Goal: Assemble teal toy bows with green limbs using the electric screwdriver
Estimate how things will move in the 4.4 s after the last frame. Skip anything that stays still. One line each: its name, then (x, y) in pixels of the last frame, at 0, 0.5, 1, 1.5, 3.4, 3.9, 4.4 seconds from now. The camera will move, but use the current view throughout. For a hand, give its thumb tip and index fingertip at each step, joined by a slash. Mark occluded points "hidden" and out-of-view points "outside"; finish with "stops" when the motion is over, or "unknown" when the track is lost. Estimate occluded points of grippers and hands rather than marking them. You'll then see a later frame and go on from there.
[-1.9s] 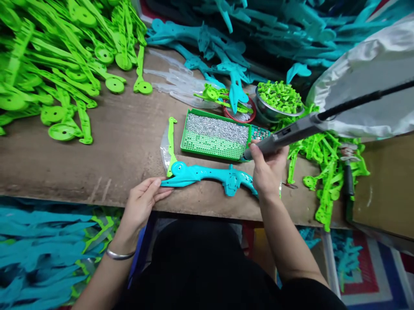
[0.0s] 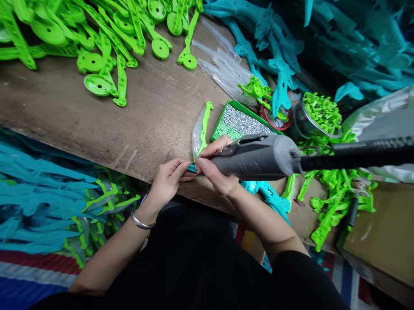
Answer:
grey electric screwdriver: hidden (281, 155) (319, 144) (329, 143) (401, 242) (389, 229) hidden
teal toy bow with green limbs: (246, 183) (253, 179) (244, 178) stops
left hand: (195, 162)/(194, 168) (195, 164)/(191, 166) (184, 154)/(177, 156) (174, 153)/(168, 154) (282, 196)/(288, 188) (287, 127)/(282, 129) (281, 126)/(280, 128)

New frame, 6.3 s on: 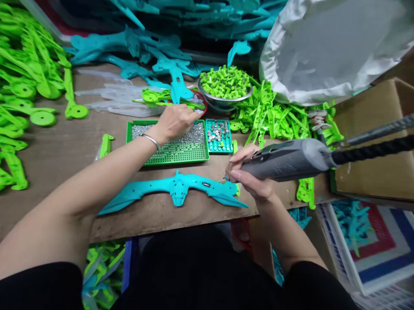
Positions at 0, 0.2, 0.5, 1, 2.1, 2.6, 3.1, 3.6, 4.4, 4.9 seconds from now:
grey electric screwdriver: (283, 161) (277, 162) (270, 160) (279, 158) (282, 160) (274, 153) (236, 125) (234, 128) (228, 119) (226, 122)
left hand: (191, 119)/(196, 120) (187, 114)/(195, 115) (194, 125)/(196, 127) (197, 125)/(202, 125) (206, 186)/(205, 187) (206, 191)/(207, 188) (203, 195)/(211, 188) (203, 194)/(210, 187) (201, 201)/(210, 188) (202, 204)/(210, 188)
right hand: (231, 175)/(232, 161) (229, 174)/(230, 160) (225, 172)/(227, 159) (227, 172)/(229, 158) (228, 174)/(230, 161) (224, 168)/(226, 155) (202, 132)/(206, 126) (200, 134)/(204, 127) (198, 124)/(203, 120) unknown

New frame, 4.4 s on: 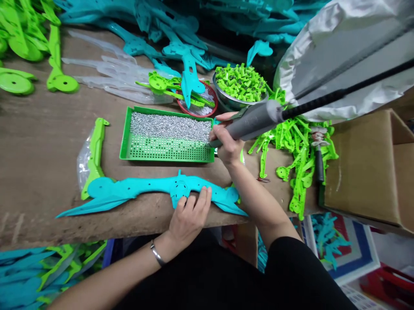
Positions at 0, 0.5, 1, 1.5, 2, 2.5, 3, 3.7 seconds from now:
grey electric screwdriver: (250, 122) (248, 125) (247, 129) (245, 132) (232, 126) (259, 177) (234, 170) (227, 123)

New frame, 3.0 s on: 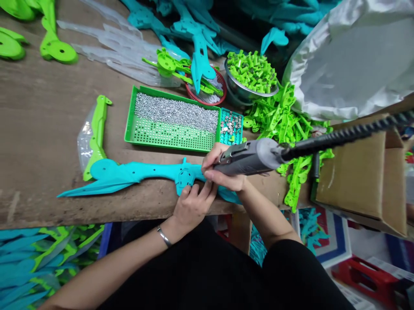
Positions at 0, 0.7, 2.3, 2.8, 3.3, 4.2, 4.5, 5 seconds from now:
grey electric screwdriver: (247, 158) (242, 111) hidden (235, 113) (231, 110) (268, 176) (253, 173) (255, 117)
teal toy bow with green limbs: (185, 175) (185, 176) (184, 176) (185, 176) (182, 175) (177, 173) stops
right hand: (204, 177)/(206, 166) (207, 114)/(210, 112) unknown

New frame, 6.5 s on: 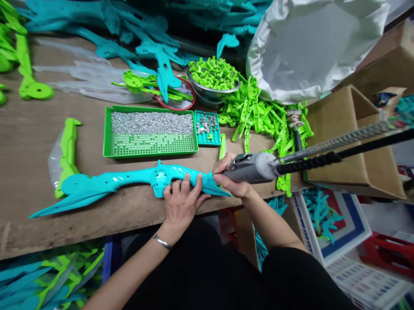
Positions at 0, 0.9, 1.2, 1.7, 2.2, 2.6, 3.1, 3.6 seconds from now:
grey electric screwdriver: (250, 169) (201, 106) (203, 101) (190, 171) (184, 168) (162, 108) (153, 111) (133, 140)
left hand: (206, 193)/(201, 176) (161, 198)/(133, 175) (167, 197)/(143, 173) (162, 191)/(156, 173) (163, 192)/(155, 175) (163, 195)/(156, 180) (171, 194)/(164, 178) (170, 192)/(166, 180)
right hand: (212, 176)/(218, 173) (171, 112)/(176, 110) (169, 108)/(176, 112) (150, 188)/(153, 175) (145, 195)/(150, 185) (126, 119)/(136, 111) (119, 124)/(130, 119) (98, 168)/(102, 155)

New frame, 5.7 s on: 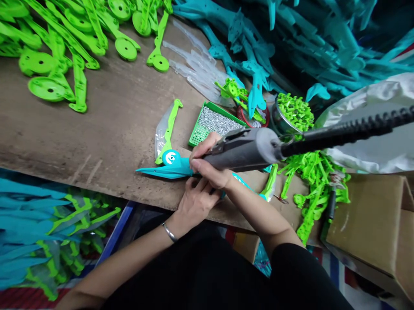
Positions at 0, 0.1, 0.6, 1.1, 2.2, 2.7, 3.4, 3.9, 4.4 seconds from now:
grey electric screwdriver: (241, 152) (233, 152) (261, 121) (255, 119) (177, 130) (316, 165) (372, 191) stops
teal toy bow with green limbs: (210, 175) (210, 174) (224, 178) (224, 178) (207, 176) (225, 181) (240, 185) (254, 188) (224, 193)
left hand: (219, 195)/(220, 190) (219, 195)/(220, 190) (222, 196)/(223, 182) (222, 196)/(223, 182) (219, 194)/(221, 188) (220, 196)/(225, 182) (179, 177)/(185, 168) (182, 168)/(185, 163) (210, 224)/(206, 218)
right hand: (185, 165)/(195, 160) (182, 170)/(192, 162) (224, 120)/(229, 115) (221, 119)/(225, 115) (146, 152)/(161, 149) (268, 165)/(263, 156) (268, 211)/(282, 200) (292, 219)/(296, 220) (257, 232)/(259, 236)

